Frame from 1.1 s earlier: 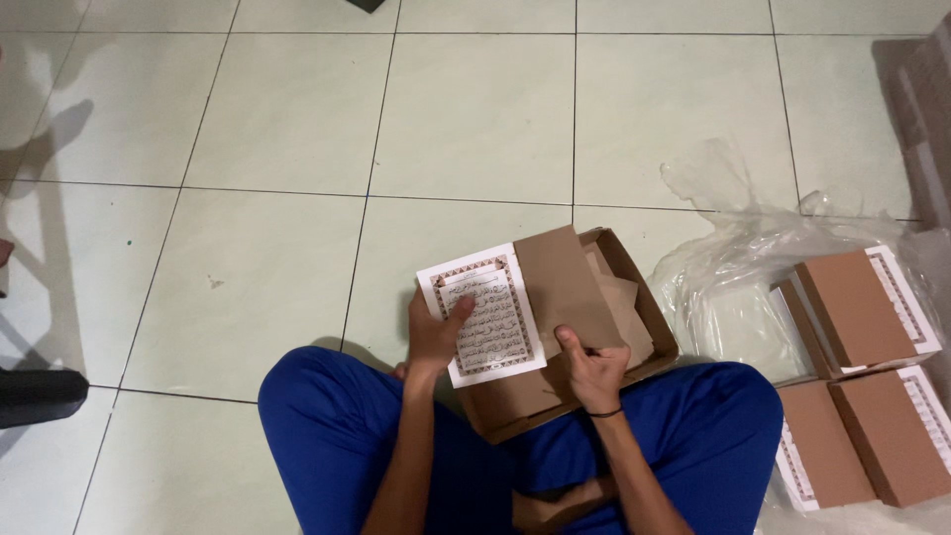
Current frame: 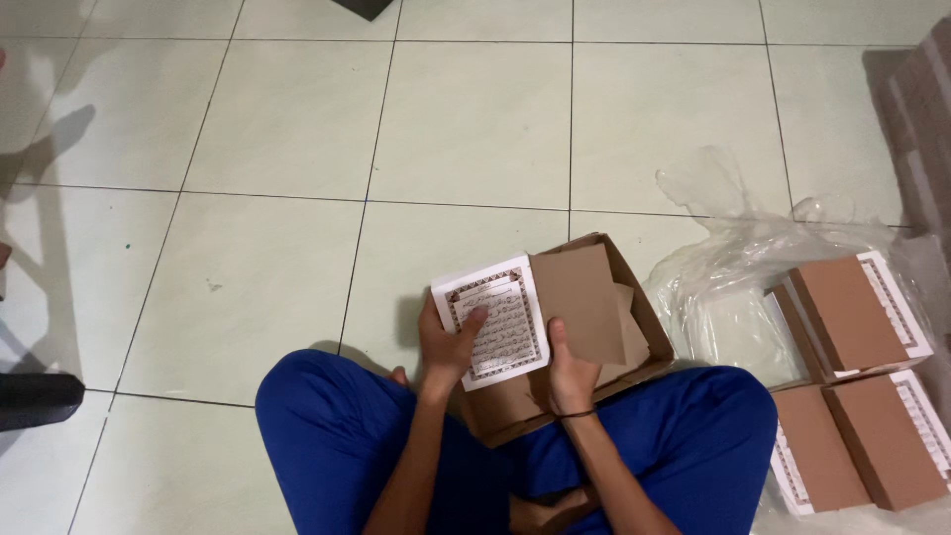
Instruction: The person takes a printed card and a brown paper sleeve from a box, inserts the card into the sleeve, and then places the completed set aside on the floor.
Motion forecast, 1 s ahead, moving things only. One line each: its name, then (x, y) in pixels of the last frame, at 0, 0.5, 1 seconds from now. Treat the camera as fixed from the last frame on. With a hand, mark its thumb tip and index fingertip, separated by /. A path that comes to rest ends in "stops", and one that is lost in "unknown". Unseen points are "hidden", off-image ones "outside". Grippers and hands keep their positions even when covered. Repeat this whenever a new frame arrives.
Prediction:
white printed card with ornate border: (492, 321) (508, 329) (513, 343)
left hand: (487, 319)/(468, 301) (502, 329)/(482, 310) (514, 341)/(489, 306)
right hand: (555, 327)/(575, 322) (569, 329)/(571, 333) (569, 340)/(599, 289)

